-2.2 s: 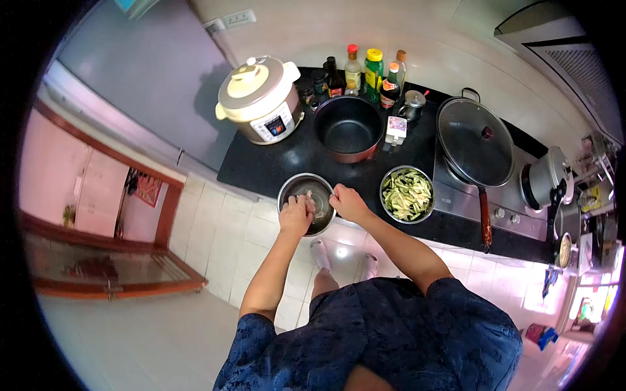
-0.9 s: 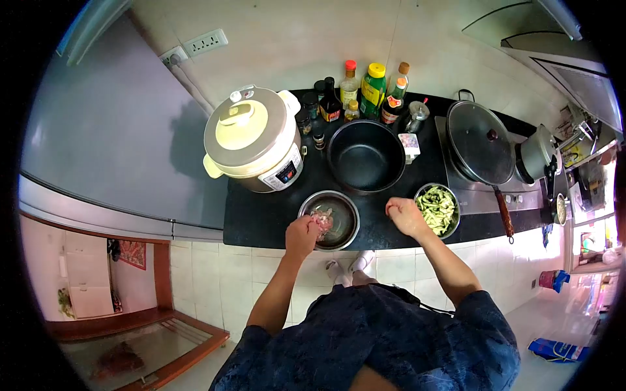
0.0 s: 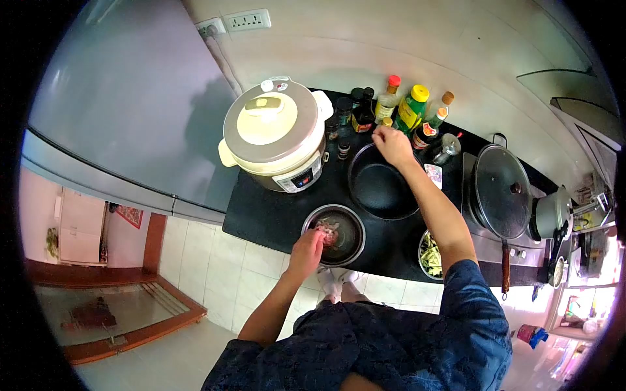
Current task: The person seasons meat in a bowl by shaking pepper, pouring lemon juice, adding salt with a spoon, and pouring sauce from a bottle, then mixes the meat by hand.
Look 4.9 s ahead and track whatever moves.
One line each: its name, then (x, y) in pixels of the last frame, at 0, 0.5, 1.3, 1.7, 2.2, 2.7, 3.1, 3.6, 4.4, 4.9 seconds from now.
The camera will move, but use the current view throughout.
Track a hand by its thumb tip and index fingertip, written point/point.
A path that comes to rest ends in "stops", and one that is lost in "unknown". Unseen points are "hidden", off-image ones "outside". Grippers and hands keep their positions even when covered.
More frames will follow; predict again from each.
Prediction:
small spice jar with red and black label: (343, 150) (340, 141) (347, 134) (348, 145) stops
pepper shaker with black cap: hidden hidden hidden hidden (401, 140) (407, 135) (431, 139) (452, 203) (480, 318) (462, 349)
left hand: (324, 238)/(322, 234) (317, 243)/(317, 234) (323, 241)/(323, 235) (318, 251)/(317, 243) (321, 243)/(320, 235) (326, 242)/(326, 235) (333, 240)/(333, 233) (334, 243)/(334, 237) (338, 256)/(340, 247) (328, 256)/(328, 248)
right hand: (373, 136)/(377, 133) (343, 134)/(357, 130) (354, 123)/(368, 115) (345, 141)/(353, 135) (410, 144)/(400, 132) (410, 133)/(415, 122) (457, 127)/(445, 112) (465, 178)/(479, 187) (512, 322)/(497, 273) (487, 358)/(491, 323)

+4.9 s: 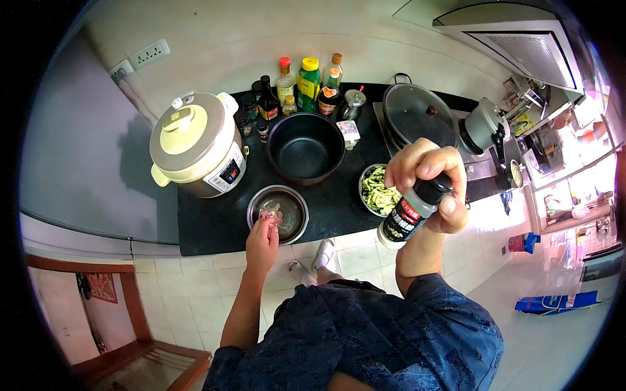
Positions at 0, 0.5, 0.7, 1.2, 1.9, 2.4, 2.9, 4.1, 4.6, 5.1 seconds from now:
pepper shaker with black cap: (412, 212) (364, 165) (353, 169) (336, 216) (324, 223) (320, 224) (322, 225) (314, 214) (322, 208) (314, 209)
right hand: (448, 210)/(422, 172) (376, 156)/(364, 133) (348, 160)/(345, 147) (329, 196)/(333, 209) (309, 203)/(319, 217) (308, 204)/(314, 218) (305, 204)/(315, 222) (313, 221)/(309, 197) (315, 215)/(323, 198) (314, 220)/(313, 198)

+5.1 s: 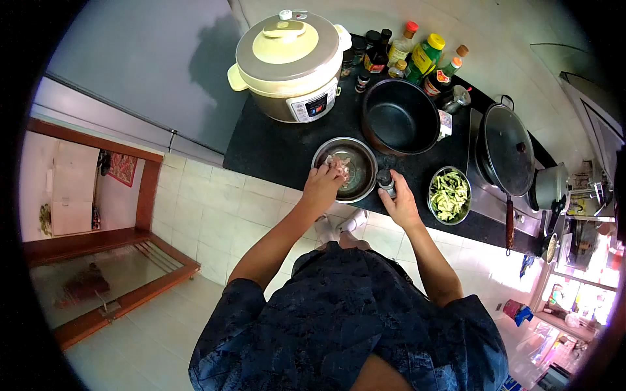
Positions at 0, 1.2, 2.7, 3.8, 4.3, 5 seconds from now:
pepper shaker with black cap: (386, 182) (359, 172) (385, 170) (417, 76) (414, 79) (416, 81)
left hand: (338, 183)/(341, 176) (336, 199)/(336, 190) (336, 192)/(337, 183) (334, 174)/(333, 166) (330, 177)/(329, 169) (328, 175)/(326, 167)
right hand: (382, 192)/(391, 171) (365, 178)/(362, 162) (371, 183)/(387, 153) (412, 81)/(421, 72) (408, 84)/(415, 76) (425, 39)/(440, 40)

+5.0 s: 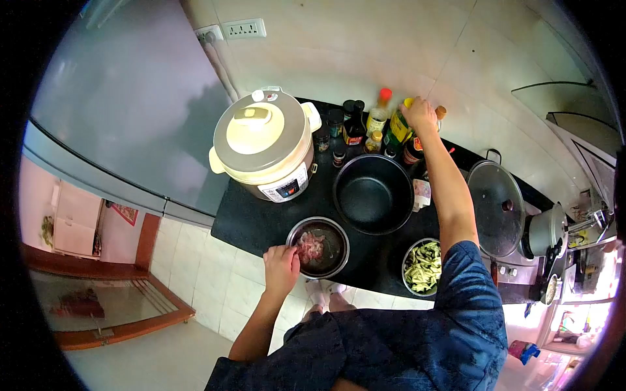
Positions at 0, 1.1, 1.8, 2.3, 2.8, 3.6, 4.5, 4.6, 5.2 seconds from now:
green squeeze bottle with yellow cap: (400, 124) (441, 168) (381, 273) (380, 269) (384, 265) (358, 256) (329, 235) stops
left hand: (296, 256)/(295, 249) (301, 253)/(301, 245) (310, 263)/(311, 257) (299, 269)/(302, 264) (296, 267)/(297, 261) (304, 278)/(304, 271) (318, 283)/(314, 280) (319, 284)/(316, 280) (325, 285)/(321, 281)
right hand: (399, 106)/(417, 104) (473, 170)/(488, 130) (388, 291)/(399, 268) (403, 271)/(403, 258) (375, 287)/(407, 262) (357, 290)/(366, 263) (329, 244)/(321, 232) (327, 247)/(319, 231) (325, 245)/(316, 236)

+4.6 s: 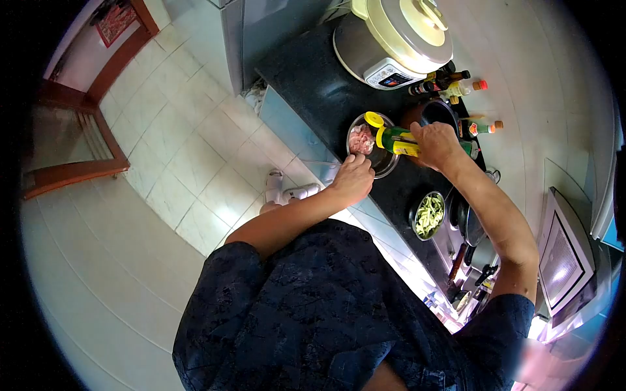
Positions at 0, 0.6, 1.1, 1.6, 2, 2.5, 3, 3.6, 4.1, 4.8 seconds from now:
green squeeze bottle with yellow cap: (401, 142) (401, 144) (403, 146) (403, 143) (403, 145) (403, 142) (402, 143) (404, 143) (402, 142) (427, 173)
left hand: (368, 180)/(365, 176) (373, 184)/(368, 179) (405, 179)/(399, 172) (409, 175)/(403, 167) (413, 178)/(406, 167) (418, 177)/(412, 164) (420, 179)/(413, 165) (421, 171)/(415, 172) (420, 169)/(414, 169) (391, 177)/(388, 168)
right hand: (417, 152)/(421, 135) (422, 150)/(419, 137) (422, 152)/(421, 140) (419, 152)/(419, 139) (420, 147)/(419, 138) (422, 147)/(417, 135) (421, 154)/(418, 138) (423, 150)/(416, 138) (421, 152)/(414, 139) (421, 191)/(440, 174)

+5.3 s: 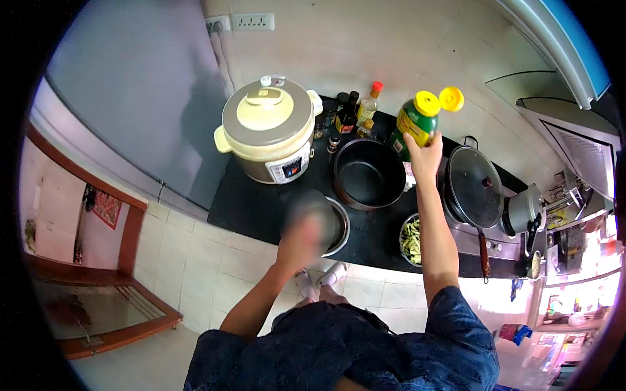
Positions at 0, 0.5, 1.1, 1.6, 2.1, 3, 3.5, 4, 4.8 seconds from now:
green squeeze bottle with yellow cap: (415, 125) (392, 104) (385, 112) (391, 112) (388, 108) (387, 114) stops
left hand: (317, 234)/(317, 223) (303, 235)/(297, 225) (303, 231)/(298, 220) (304, 232)/(300, 221) (304, 233)/(300, 223) (320, 225)/(317, 217) (313, 228)/(311, 221) (314, 227)/(311, 219) (318, 227)/(315, 219)
right hand: (405, 137)/(427, 127) (386, 111)/(402, 110) (377, 117)/(393, 120) (392, 102)/(414, 95) (387, 106)/(397, 94) (409, 185)/(407, 193) (426, 178)/(426, 178) (414, 171)/(417, 169) (417, 170)/(418, 177)

